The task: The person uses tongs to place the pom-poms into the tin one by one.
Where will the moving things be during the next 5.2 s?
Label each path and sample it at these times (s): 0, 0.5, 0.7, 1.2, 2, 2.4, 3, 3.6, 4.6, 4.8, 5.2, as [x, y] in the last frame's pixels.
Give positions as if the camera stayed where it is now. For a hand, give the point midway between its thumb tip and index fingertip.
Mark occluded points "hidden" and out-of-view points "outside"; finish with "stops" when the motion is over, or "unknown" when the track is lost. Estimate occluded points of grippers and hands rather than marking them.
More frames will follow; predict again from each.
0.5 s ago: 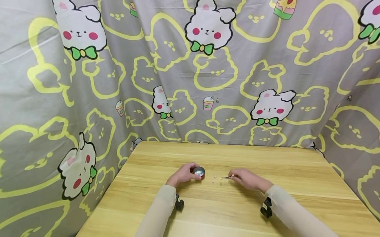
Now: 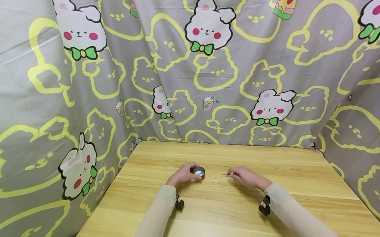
small metal tongs: [226, 175] [222, 170] [219, 168] [212, 167] [207, 168] [206, 168] [206, 168] [209, 169] [222, 172] stops
yellow pom-pom: [220, 176] [215, 170] [212, 169] [205, 168] [200, 169] [199, 170] hidden hidden hidden hidden hidden
right hand: [229, 177] [225, 171] [222, 170] [214, 169] [209, 170] [208, 170] [209, 170] [211, 170] [224, 174] stops

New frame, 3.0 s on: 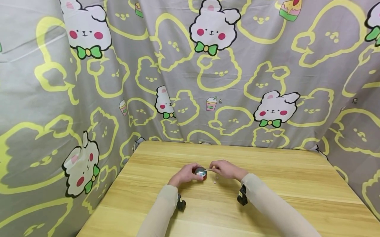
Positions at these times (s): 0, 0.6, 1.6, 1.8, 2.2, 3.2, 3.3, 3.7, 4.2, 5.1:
small metal tongs: [208, 169] [211, 170] [224, 173] [225, 174] [225, 174] [224, 176] [224, 175] [224, 176] [225, 176] [227, 173]
right hand: [211, 171] [213, 171] [226, 175] [227, 175] [227, 176] [226, 177] [226, 177] [226, 178] [226, 178] [229, 176]

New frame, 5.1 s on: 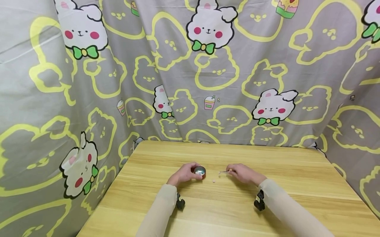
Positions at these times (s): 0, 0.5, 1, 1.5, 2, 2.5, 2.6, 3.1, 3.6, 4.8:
small metal tongs: [226, 171] [226, 169] [221, 166] [217, 164] [212, 166] [209, 167] [208, 167] [208, 168] [208, 168] [218, 172]
pale pink pom-pom: [220, 172] [219, 170] [215, 167] [210, 165] [205, 166] [202, 168] [202, 168] [201, 170] hidden hidden
right hand: [228, 174] [228, 171] [224, 168] [219, 167] [213, 168] [211, 169] [211, 169] [210, 169] [209, 170] [219, 174]

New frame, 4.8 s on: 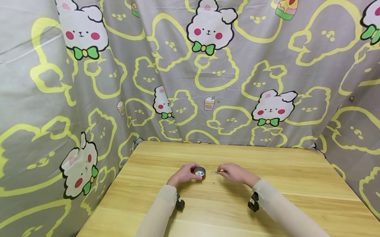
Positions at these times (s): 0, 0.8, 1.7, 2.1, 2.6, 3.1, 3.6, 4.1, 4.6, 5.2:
pale pink pom-pom: [213, 182] [213, 182] [213, 182] [213, 182] [214, 181] [215, 180] [215, 178] [215, 175] [214, 171] [208, 168]
right hand: [219, 174] [222, 181] [223, 182] [223, 182] [222, 182] [224, 180] [224, 179] [224, 176] [222, 172] [217, 169]

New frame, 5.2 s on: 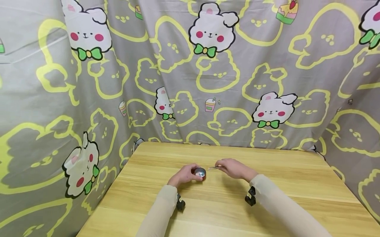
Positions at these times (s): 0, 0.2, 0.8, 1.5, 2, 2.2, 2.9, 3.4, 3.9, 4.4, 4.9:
small metal tongs: [216, 168] [213, 167] [208, 169] [207, 170] [207, 170] [207, 170] [209, 168] [216, 167] [222, 167] [231, 168] [238, 170]
pale pink pom-pom: [209, 169] [207, 168] [201, 170] [200, 172] hidden hidden hidden hidden hidden hidden hidden
right hand: [217, 170] [215, 170] [210, 171] [210, 171] [209, 171] [209, 171] [211, 170] [218, 170] [224, 170] [233, 171] [239, 174]

